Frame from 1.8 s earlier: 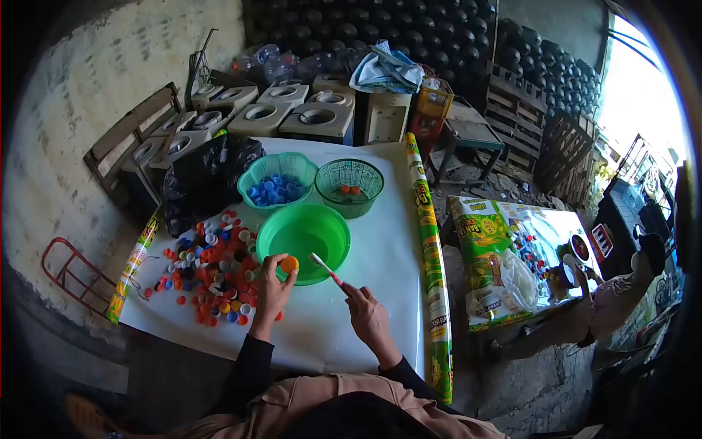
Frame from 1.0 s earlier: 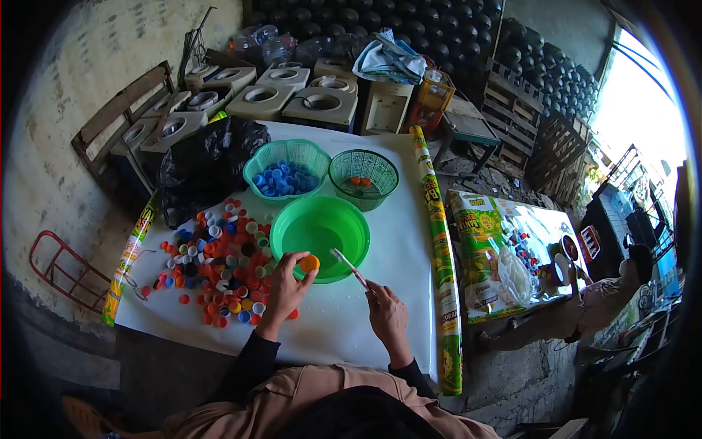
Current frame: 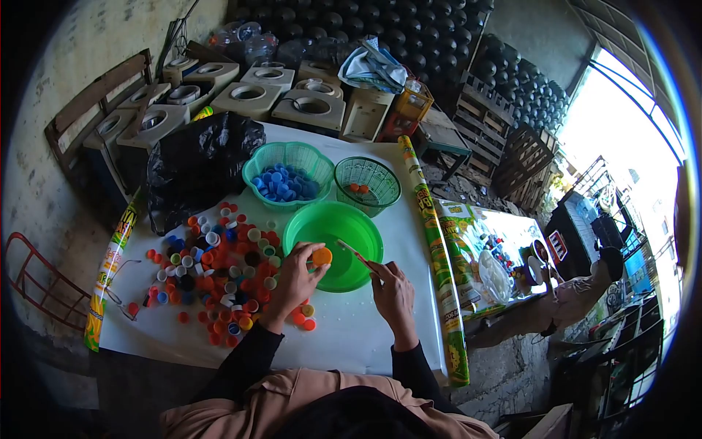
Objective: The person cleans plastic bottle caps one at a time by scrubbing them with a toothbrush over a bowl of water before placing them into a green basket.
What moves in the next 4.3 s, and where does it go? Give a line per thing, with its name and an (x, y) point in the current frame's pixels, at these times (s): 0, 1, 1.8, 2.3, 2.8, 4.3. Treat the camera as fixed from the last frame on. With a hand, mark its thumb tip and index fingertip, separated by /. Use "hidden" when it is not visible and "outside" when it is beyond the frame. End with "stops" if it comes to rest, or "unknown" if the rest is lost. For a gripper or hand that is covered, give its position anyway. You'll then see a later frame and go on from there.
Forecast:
large light-orange bottle cap: (321, 257) (322, 246) (322, 247) (325, 243) (318, 241) (325, 237)
left hand: (329, 265)/(323, 244) (329, 255)/(323, 238) (326, 255)/(325, 234) (325, 247)/(321, 240) (320, 247)/(317, 231) (319, 229)/(316, 241)
right hand: (375, 275)/(372, 264) (365, 282)/(359, 270) (367, 278)/(362, 266) (369, 275)/(366, 264) (368, 270)/(361, 256) (367, 271)/(361, 259)

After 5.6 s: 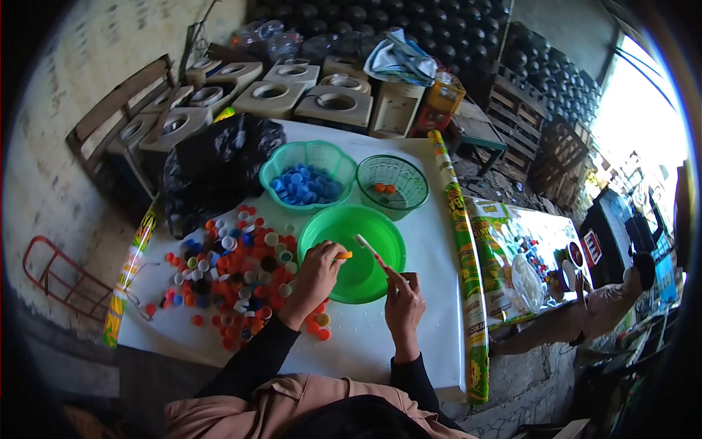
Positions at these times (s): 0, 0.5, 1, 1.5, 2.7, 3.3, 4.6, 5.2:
red and white toothbrush: (376, 257) (378, 259) (376, 256) (376, 255) (362, 253) (374, 249) (367, 245) (378, 250)
large light-orange bottle cap: (344, 255) (354, 226) (376, 195) stops
orange bottle cap: hidden hidden hidden hidden (286, 262) (340, 241) stops
left hand: (343, 259)/(343, 252) (353, 225)/(352, 221) (346, 195)/(348, 186) (240, 259)/(238, 251) (281, 255)/(289, 255) (336, 236)/(337, 236) (339, 243)/(339, 235) (336, 235)/(338, 240)
right hand: (391, 281)/(389, 268) (390, 280)/(389, 269) (391, 280)/(390, 269) (390, 279)/(389, 267) (384, 265)/(372, 253) (391, 264)/(393, 260) (389, 259)/(386, 255) (393, 259)/(389, 254)

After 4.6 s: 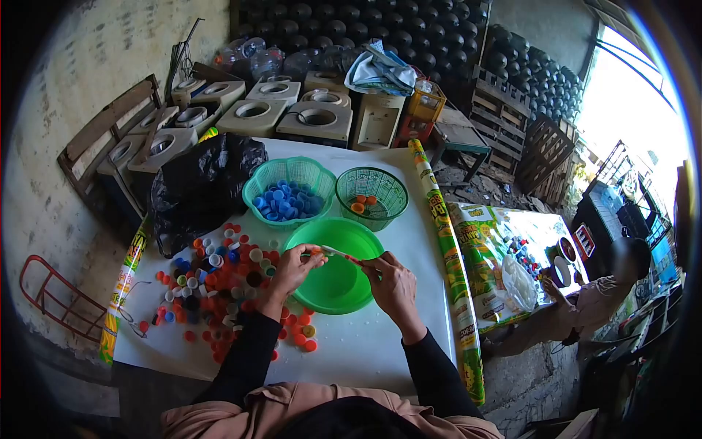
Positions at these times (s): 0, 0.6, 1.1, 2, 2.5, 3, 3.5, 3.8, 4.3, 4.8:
red and white toothbrush: (346, 256) (357, 260) (345, 262) (347, 264) (344, 263) (349, 263) (357, 262) (349, 260) (364, 262) (361, 267)
left hand: (320, 255)/(321, 248) (317, 248)/(319, 253) (316, 247)/(322, 247) (314, 244)/(318, 250) (314, 246)/(319, 250) (316, 249)/(316, 253) (324, 262)/(318, 254) (323, 260)/(317, 253) (319, 271)/(319, 259) (304, 258)/(304, 259)

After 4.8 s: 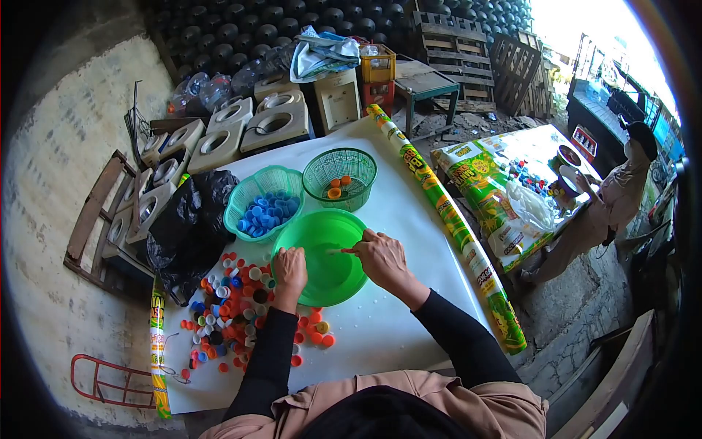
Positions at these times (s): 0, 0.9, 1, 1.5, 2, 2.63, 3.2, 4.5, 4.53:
left hand: (297, 259)/(298, 261) (295, 257)/(297, 252) (296, 256)/(298, 251) (315, 258)/(316, 251) (314, 242)/(319, 238) (290, 224)/(288, 220) (278, 326)/(271, 318) (291, 337)/(282, 330) (290, 336)/(282, 330)

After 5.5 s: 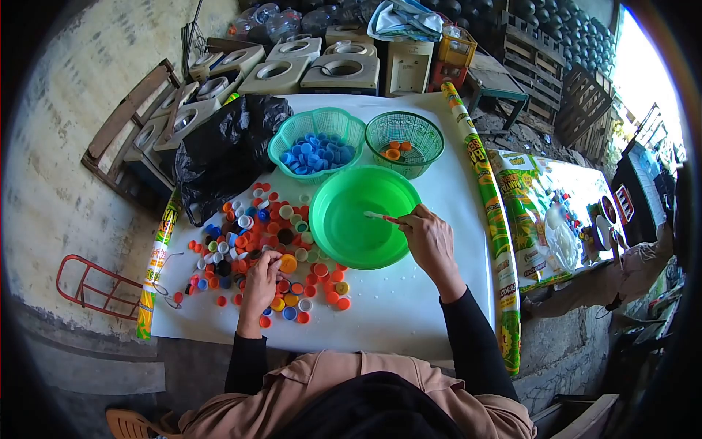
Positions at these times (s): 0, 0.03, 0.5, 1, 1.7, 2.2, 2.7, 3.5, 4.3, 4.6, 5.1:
red and white toothbrush: (387, 218) (387, 219) (387, 217) (388, 217) (384, 221) (376, 213) (395, 218) (392, 224) (385, 222) (398, 216) (402, 215)
small red-orange bottle cap: hidden hidden hidden hidden (305, 255) (342, 208) (342, 210) (345, 217) (350, 216) (364, 190) hidden
left hand: (280, 261)/(281, 256) (280, 261)/(282, 255) (296, 266)/(291, 253) (297, 280)/(294, 266) (308, 261)/(307, 252) (336, 207)/(339, 203) (344, 215)/(343, 206) (350, 224)/(344, 207) (351, 211)/(346, 214) (366, 186)/(362, 187) (372, 163)/(371, 145)
right hand: (403, 227)/(401, 221) (403, 226)/(402, 221) (404, 227)/(403, 221) (403, 226)/(402, 221) (402, 229)/(399, 226) (401, 225)/(398, 219) (409, 222)/(406, 217) (404, 226)/(400, 222) (405, 228)/(403, 222) (414, 222)/(414, 218) (419, 222)/(417, 220)

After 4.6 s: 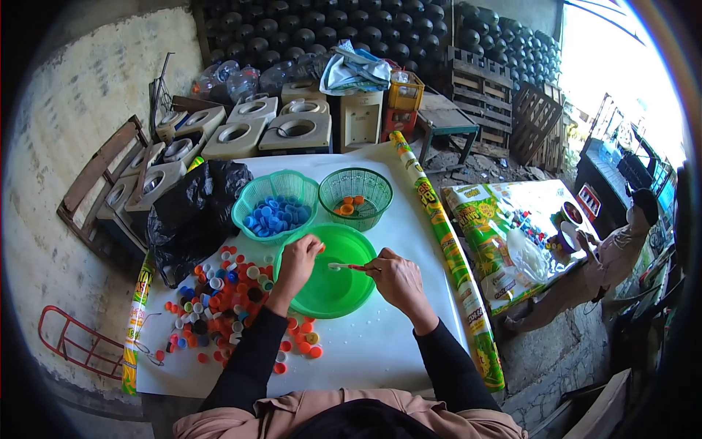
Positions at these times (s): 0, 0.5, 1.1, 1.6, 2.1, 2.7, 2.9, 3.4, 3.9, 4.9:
red and white toothbrush: (353, 267) (357, 265) (351, 268) (351, 269) (347, 275) (346, 273) (336, 268) (337, 263) (346, 263) (344, 262)
small red-orange bottle cap: hidden hidden hidden hidden hidden (285, 311) (289, 285) (304, 271) (305, 268) (308, 266)
left hand: (321, 243)/(318, 245) (324, 221)/(321, 205) (293, 330)/(286, 319) (301, 329)/(295, 316) (305, 333)/(300, 321) (289, 317)/(285, 306) (295, 290)/(288, 280) (306, 274)/(300, 262) (307, 271)/(304, 262) (305, 259)/(311, 258)

